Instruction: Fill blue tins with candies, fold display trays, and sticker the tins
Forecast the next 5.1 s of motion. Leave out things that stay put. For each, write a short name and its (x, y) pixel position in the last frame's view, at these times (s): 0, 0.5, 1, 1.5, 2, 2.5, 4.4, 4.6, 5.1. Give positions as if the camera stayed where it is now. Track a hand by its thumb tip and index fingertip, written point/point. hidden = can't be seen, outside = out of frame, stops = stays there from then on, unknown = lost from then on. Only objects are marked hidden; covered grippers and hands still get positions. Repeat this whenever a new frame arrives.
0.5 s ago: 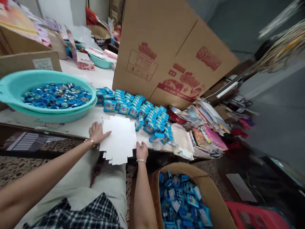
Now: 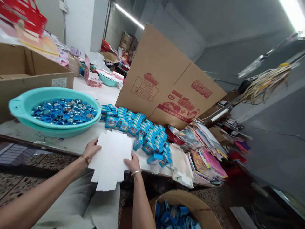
white and blue display tray: hidden hidden hidden (117, 147) (124, 153) (118, 162) (107, 147) (105, 147) (106, 150)
left hand: (101, 146)/(103, 138) (112, 139)/(106, 132) (106, 141)/(101, 133) (113, 179)/(118, 170) (126, 165)/(132, 154) (119, 131)/(119, 125) (111, 144)/(116, 144) (111, 144)/(116, 142) (113, 145)/(115, 141)
right hand: (125, 160)/(126, 156) (123, 153)/(129, 144) (123, 144)/(124, 143) (132, 149)/(133, 146) (140, 148)/(144, 141) (140, 145)/(141, 139) (126, 143)/(126, 140) (122, 144)/(121, 139) (117, 145)/(118, 141)

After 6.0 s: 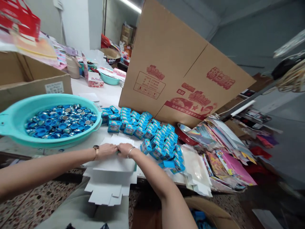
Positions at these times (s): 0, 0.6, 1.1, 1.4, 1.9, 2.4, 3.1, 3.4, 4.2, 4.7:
stack of flat white tray blanks: (110, 181) (110, 181) (110, 181) (110, 181) (110, 181) (110, 181) (110, 181) (110, 181) (110, 181) (113, 167)
white and blue display tray: (112, 162) (117, 166) (116, 168) (114, 169) (112, 173) (106, 169) (109, 159) (108, 159) (119, 121) (121, 116)
left hand: (112, 152)/(115, 153) (119, 147)/(114, 136) (113, 139)/(115, 142) (116, 138)/(117, 139) (119, 139)/(121, 138) (117, 144)/(119, 141) (106, 153)/(108, 153) (106, 150)/(108, 152) (110, 120)/(112, 120) (111, 153)/(102, 141)
right hand: (119, 154)/(119, 151) (123, 155)/(127, 141) (126, 145)/(126, 142) (126, 145)/(124, 145) (128, 143)/(123, 145) (121, 148)/(120, 147) (120, 151)/(121, 148) (123, 149)/(121, 149) (141, 146)/(145, 141) (127, 158)/(137, 147)

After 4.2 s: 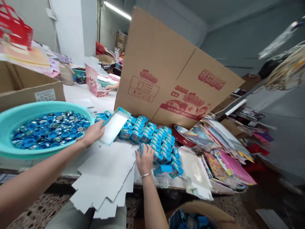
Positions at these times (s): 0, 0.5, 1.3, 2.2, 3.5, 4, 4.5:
stack of flat white tray blanks: (106, 178) (107, 175) (106, 181) (104, 179) (108, 199) stops
white and blue display tray: hidden hidden hidden (112, 168) (107, 191) (100, 193) (94, 180)
left hand: (104, 126)/(106, 125) (106, 160)/(96, 148) (106, 164)/(100, 151) (106, 162)/(100, 150) (116, 143)/(117, 142) (119, 146)/(119, 143) (113, 162)/(115, 158)
right hand: (137, 151)/(141, 145) (123, 165)/(133, 152) (127, 159)/(134, 156) (131, 155)/(134, 152) (121, 148)/(120, 150) (118, 155)/(118, 153) unknown

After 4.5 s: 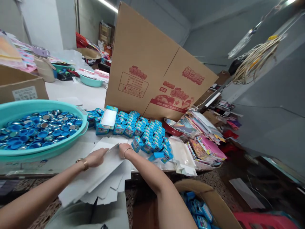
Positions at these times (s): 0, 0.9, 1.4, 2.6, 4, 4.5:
stack of flat white tray blanks: (109, 183) (109, 183) (109, 183) (109, 183) (109, 183) (107, 169)
white and blue display tray: (93, 173) (100, 163) (113, 165) (106, 176) (102, 161) (129, 117)
left hand: (110, 155)/(111, 152) (102, 156)/(102, 159) (103, 148)/(94, 139) (112, 146)/(113, 144) (93, 156)/(93, 150) (103, 163)/(94, 147)

